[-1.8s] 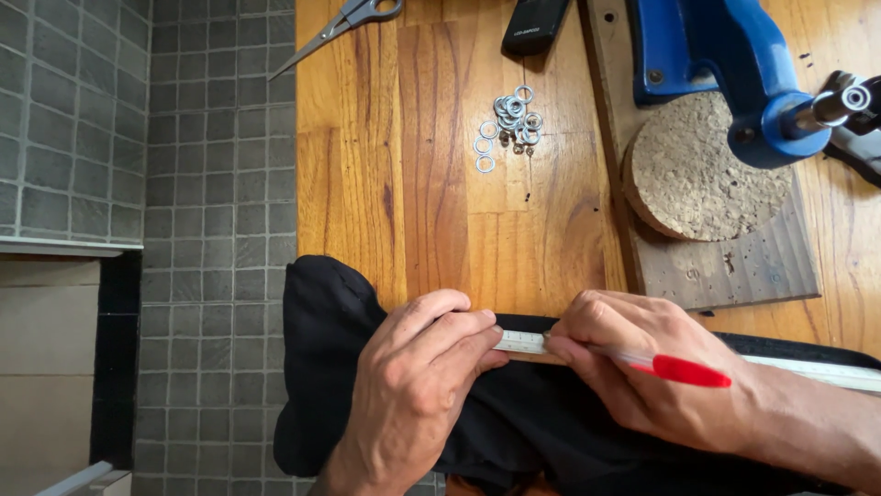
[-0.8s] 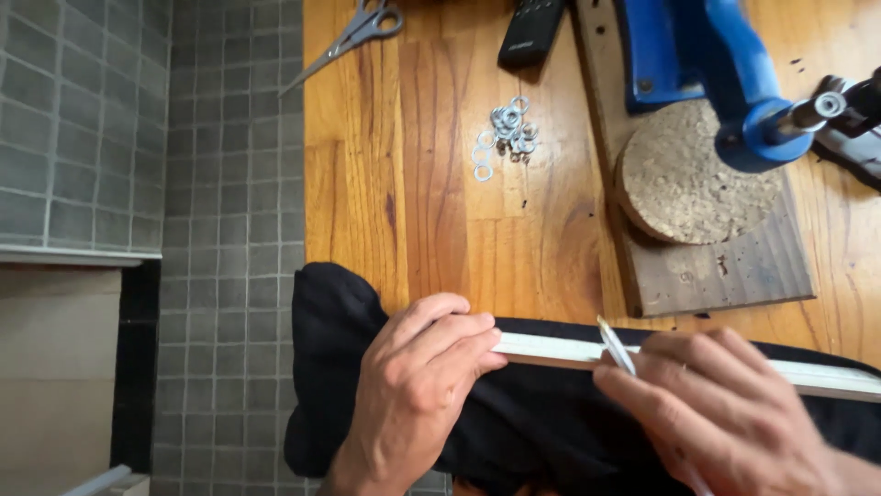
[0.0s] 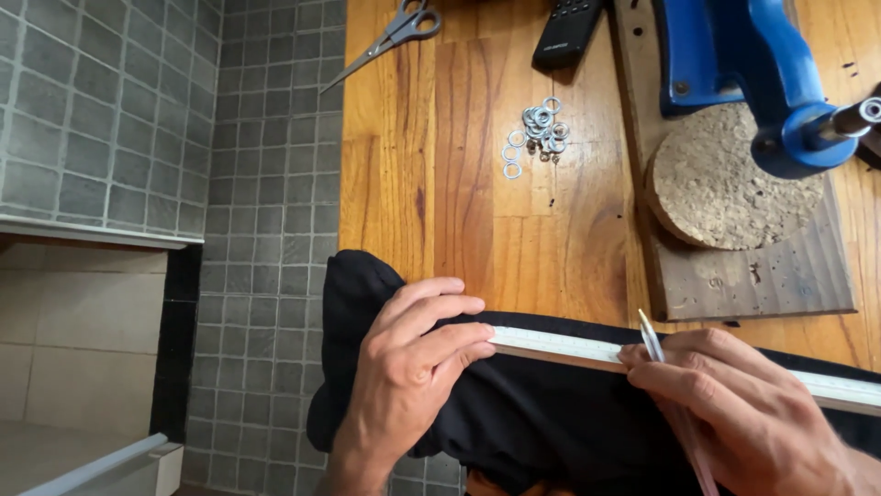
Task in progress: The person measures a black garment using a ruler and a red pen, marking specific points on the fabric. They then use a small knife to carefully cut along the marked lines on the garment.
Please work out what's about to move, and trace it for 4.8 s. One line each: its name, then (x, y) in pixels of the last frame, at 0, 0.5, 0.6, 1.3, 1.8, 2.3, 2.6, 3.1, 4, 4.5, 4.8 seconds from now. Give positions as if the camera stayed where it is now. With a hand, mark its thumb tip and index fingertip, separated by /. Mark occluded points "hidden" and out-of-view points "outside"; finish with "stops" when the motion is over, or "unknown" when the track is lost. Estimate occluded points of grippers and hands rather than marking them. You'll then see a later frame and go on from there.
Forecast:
red-capped ballpoint pen: (680, 416) (678, 414) (674, 414) (618, 321) (614, 334) (610, 348) (611, 354) (608, 347) (756, 295) (712, 478) (696, 463)
left hand: (496, 340)/(489, 331) (494, 335)/(489, 327) (493, 334)/(490, 327) (490, 333)/(481, 324) (487, 334)/(484, 320) (486, 332)/(485, 320) (487, 333)/(484, 319) (489, 334)/(484, 321) (336, 290)/(328, 274) (325, 258)/(342, 233) (309, 254)/(305, 262)
right hand: (657, 409)/(632, 370) (654, 399)/(632, 370) (652, 398)/(630, 368) (534, 328)/(539, 329) (530, 334)/(538, 331) (527, 338)/(530, 329) (526, 338)/(532, 328) (524, 341)/(529, 332) (697, 267)/(690, 269) (619, 427)/(598, 385) (663, 425)/(618, 379)

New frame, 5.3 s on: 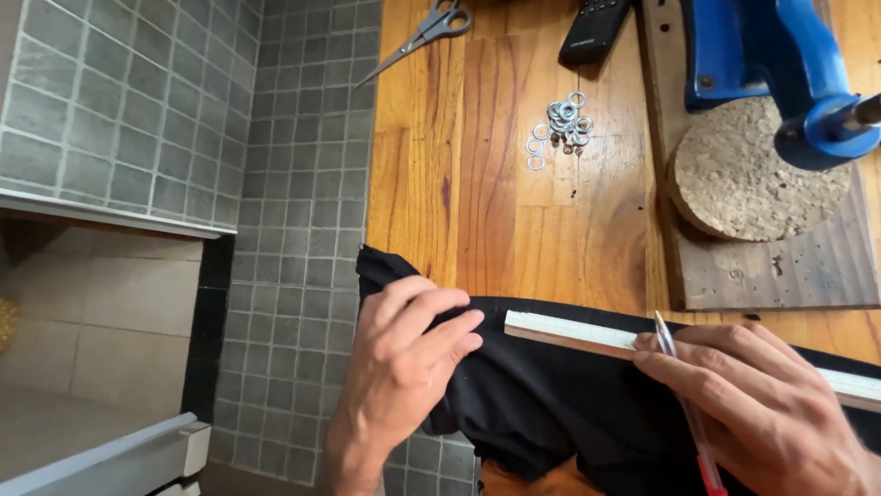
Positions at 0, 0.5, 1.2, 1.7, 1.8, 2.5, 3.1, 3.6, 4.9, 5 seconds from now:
red-capped ballpoint pen: (691, 416) (657, 409) (622, 350) (627, 349) (623, 348) (631, 351) (629, 348) (627, 353) (670, 354) (675, 355)
long white ruler: (681, 353) (657, 354) (637, 341) (630, 335) (631, 334) (630, 327) (630, 323) (629, 326) (638, 329) (637, 327)
black garment: (585, 397) (568, 394) (554, 379) stops
left hand: (485, 335)/(479, 317) (488, 365)/(477, 308) (480, 322)/(472, 305) (462, 311)/(456, 307) (460, 311)/(453, 310) (468, 308)/(458, 307) (466, 314)/(457, 308) (468, 321)/(456, 313) (464, 315)/(453, 316) (462, 315)/(453, 315)
right hand: (669, 392)/(640, 355) (640, 413)/(614, 363) (583, 357)/(562, 325) (618, 349)/(600, 334) (618, 349)/(599, 332) (621, 362)/(606, 340) (616, 363)/(606, 336) (622, 360)/(603, 334) (637, 356)/(628, 333) (628, 347)/(631, 322)

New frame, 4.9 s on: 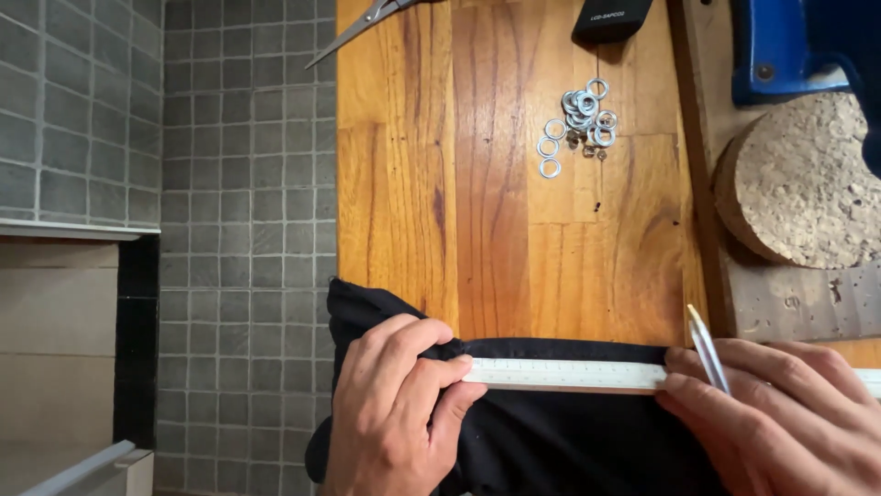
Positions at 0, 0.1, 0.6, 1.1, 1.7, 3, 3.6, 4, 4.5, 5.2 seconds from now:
red-capped ballpoint pen: (727, 406) (734, 408) (733, 408) (712, 402) (714, 405) (722, 427) (711, 420) (723, 424) stops
long white ruler: (688, 379) (687, 377) (678, 378) (676, 363) (678, 363) (677, 379) (677, 373) (689, 374) (691, 375) (680, 374)
left hand: (479, 380)/(460, 372) (477, 380)/(459, 371) (466, 379)/(455, 372) (462, 376)/(451, 372) (469, 383)/(464, 353) (534, 325)/(530, 333) (483, 379)/(460, 347) (481, 371)/(455, 356) (474, 360)/(457, 360) (523, 328)/(494, 357)
right hand: (685, 408)/(671, 379) (670, 394)/(676, 367) (660, 411)/(668, 380) (694, 399)/(653, 360) (680, 400)/(651, 364) (701, 427)/(655, 386) (703, 488)/(654, 376) (708, 469)/(661, 383) (722, 492)/(662, 380) (725, 452)/(661, 382)

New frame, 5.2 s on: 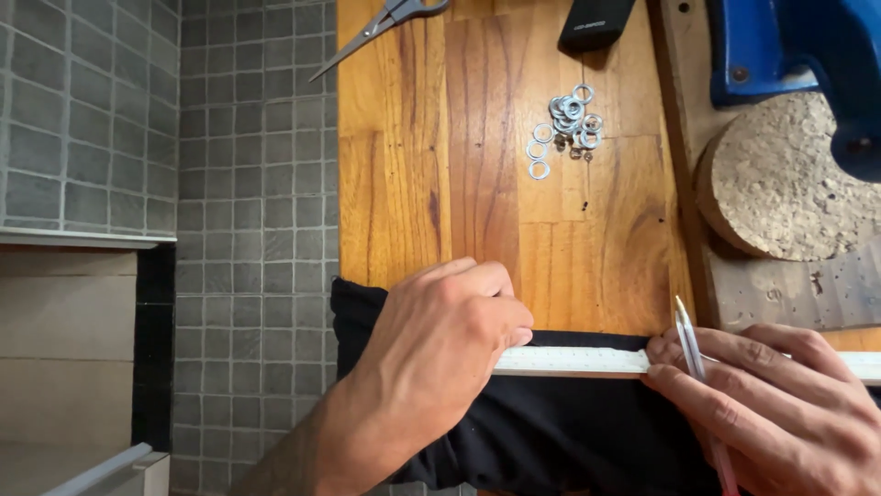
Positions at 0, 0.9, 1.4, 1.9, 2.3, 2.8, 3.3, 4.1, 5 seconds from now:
red-capped ballpoint pen: (705, 411) (709, 403) (708, 395) (600, 341) (591, 317) (588, 349) (591, 334) (580, 393) (575, 379)
black garment: (575, 424) (598, 431) stops
left hand: (520, 324)/(492, 352) (466, 364)/(459, 359) (469, 361)/(460, 364) (459, 366)/(457, 359) (460, 361)/(454, 358) (459, 356)/(454, 357) (468, 364)/(460, 362) (460, 368)/(462, 347) (463, 364)/(460, 348)
right hand: (708, 438)/(650, 374) (688, 410)/(649, 373) (675, 394)/(649, 362) (517, 366)/(499, 355) (515, 351)/(516, 332) (510, 363)/(505, 342) (511, 362)/(506, 339) (506, 378)/(488, 364) (501, 378)/(488, 372)

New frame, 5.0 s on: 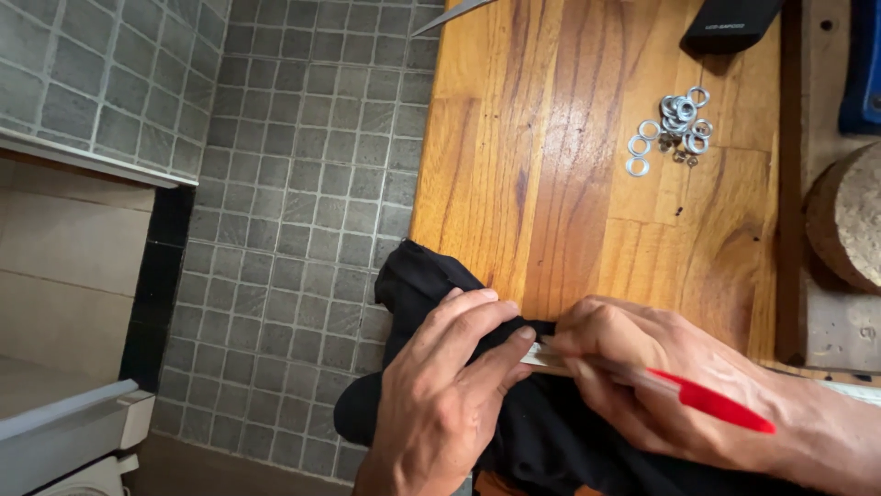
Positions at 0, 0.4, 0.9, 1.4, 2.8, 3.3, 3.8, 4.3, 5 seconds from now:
red-capped ballpoint pen: (658, 386) (782, 372) (633, 292) stops
long white ruler: (743, 386) (743, 386) (755, 395) (548, 293) (583, 171) stops
black garment: (614, 462) (614, 462) (614, 462) (614, 462) outside outside outside outside outside
left hand: (532, 352)/(531, 336) (533, 360)/(531, 337) (590, 365)/(588, 365) (389, 255)/(395, 263) outside outside outside outside outside
right hand: (577, 372)/(562, 364) (623, 340)/(621, 321) (717, 274)/(715, 239) outside outside outside outside outside outside

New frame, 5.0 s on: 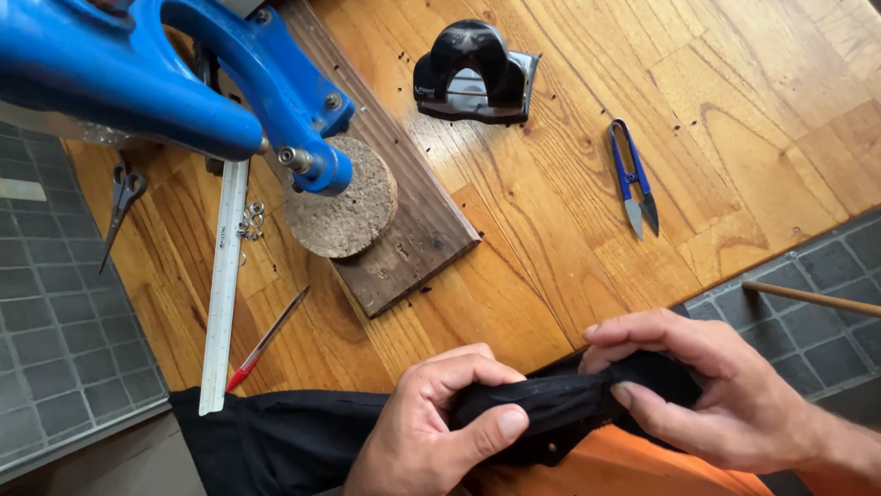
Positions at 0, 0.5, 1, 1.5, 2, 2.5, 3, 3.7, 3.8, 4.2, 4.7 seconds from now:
black garment: (516, 448) (488, 467) (503, 450) (532, 432) (546, 409) (556, 431) (564, 450) stops
blue thread snips: (632, 179) (632, 179) (641, 212) (694, 273) (634, 343) (637, 405) (633, 424) (637, 417) stops
left hand: (525, 415)/(531, 403) (515, 429)/(527, 425) (518, 393)/(525, 386) (551, 367)/(536, 365) (561, 351)/(548, 348) (572, 406)/(553, 393) (576, 416)/(559, 404) (582, 407)/(563, 399) (582, 407)/(564, 399) (582, 400)/(562, 391) (574, 397)/(562, 387)
right hand: (619, 393)/(588, 339) (562, 371)/(529, 360) (702, 211)/(616, 181) (682, 295)/(651, 233) (641, 368)/(611, 310) (619, 428)/(606, 362) (599, 429)/(602, 382) (604, 425)/(606, 377) stops

